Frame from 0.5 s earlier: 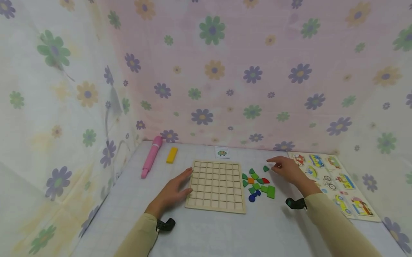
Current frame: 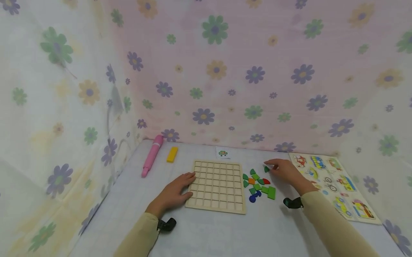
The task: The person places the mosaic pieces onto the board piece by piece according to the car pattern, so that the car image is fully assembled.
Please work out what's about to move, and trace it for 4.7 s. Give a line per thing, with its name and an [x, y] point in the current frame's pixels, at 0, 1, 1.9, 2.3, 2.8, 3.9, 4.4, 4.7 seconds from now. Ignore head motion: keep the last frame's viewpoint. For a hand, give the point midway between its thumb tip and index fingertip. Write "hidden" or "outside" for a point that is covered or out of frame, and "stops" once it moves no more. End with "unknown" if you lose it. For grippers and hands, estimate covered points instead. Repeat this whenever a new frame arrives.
dark green quarter-circle tile: [267, 169] [267, 170] [267, 171] [267, 169] [260, 168] [245, 167] [237, 168] [232, 167]
right hand: [272, 168] [272, 171] [272, 172] [272, 170] [265, 170] [249, 168] [241, 169] [236, 170]

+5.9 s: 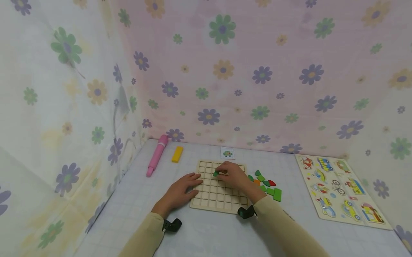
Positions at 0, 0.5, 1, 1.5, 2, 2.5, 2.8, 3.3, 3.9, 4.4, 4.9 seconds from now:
right hand: [219, 176] [218, 177] [218, 177] [219, 178] [237, 175] [256, 173] [262, 175] [267, 177] stops

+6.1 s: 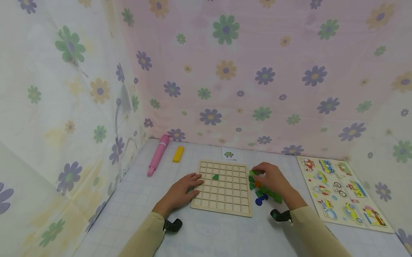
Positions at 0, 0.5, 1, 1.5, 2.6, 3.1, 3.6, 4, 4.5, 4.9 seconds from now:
light green square tile: [252, 173] [245, 172] [237, 172] [230, 174] [222, 176] stops
right hand: [256, 175] [249, 173] [241, 174] [233, 175] [225, 179] [225, 179] [228, 177] [242, 172] [256, 171] [260, 171]

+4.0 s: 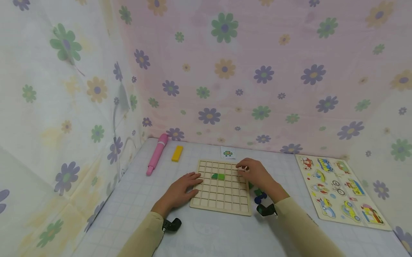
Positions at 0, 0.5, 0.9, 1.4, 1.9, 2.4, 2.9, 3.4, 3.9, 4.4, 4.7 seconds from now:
dark green quarter-circle tile: [256, 171] [256, 171] [256, 171] [257, 171] [259, 171] [259, 171] [255, 172] [247, 170] [241, 171] [234, 173] [231, 173]
right hand: [241, 171] [255, 170] [259, 170] [261, 174] [261, 174] [261, 174] [258, 173] [251, 171] [244, 172] [238, 174] [235, 175]

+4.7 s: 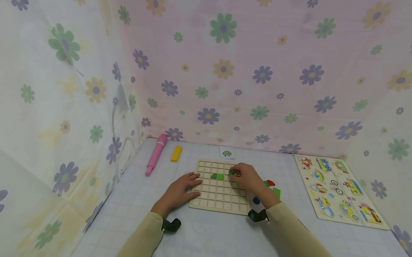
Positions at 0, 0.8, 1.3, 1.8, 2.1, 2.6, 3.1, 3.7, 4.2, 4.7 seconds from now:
right hand: [234, 175] [230, 178] [230, 178] [236, 175] [245, 172] [255, 175] stops

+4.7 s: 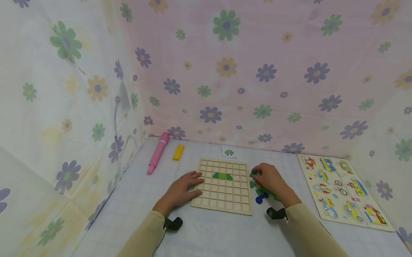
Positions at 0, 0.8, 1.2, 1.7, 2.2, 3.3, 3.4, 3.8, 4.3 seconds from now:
dark green quarter-circle tile: [252, 174] [247, 172] [245, 171] [240, 171] [234, 172] [218, 174] [218, 175] [213, 176] [208, 179]
right hand: [257, 175] [251, 172] [248, 173] [244, 172] [238, 172] [223, 176] [221, 176] [216, 178] [211, 180]

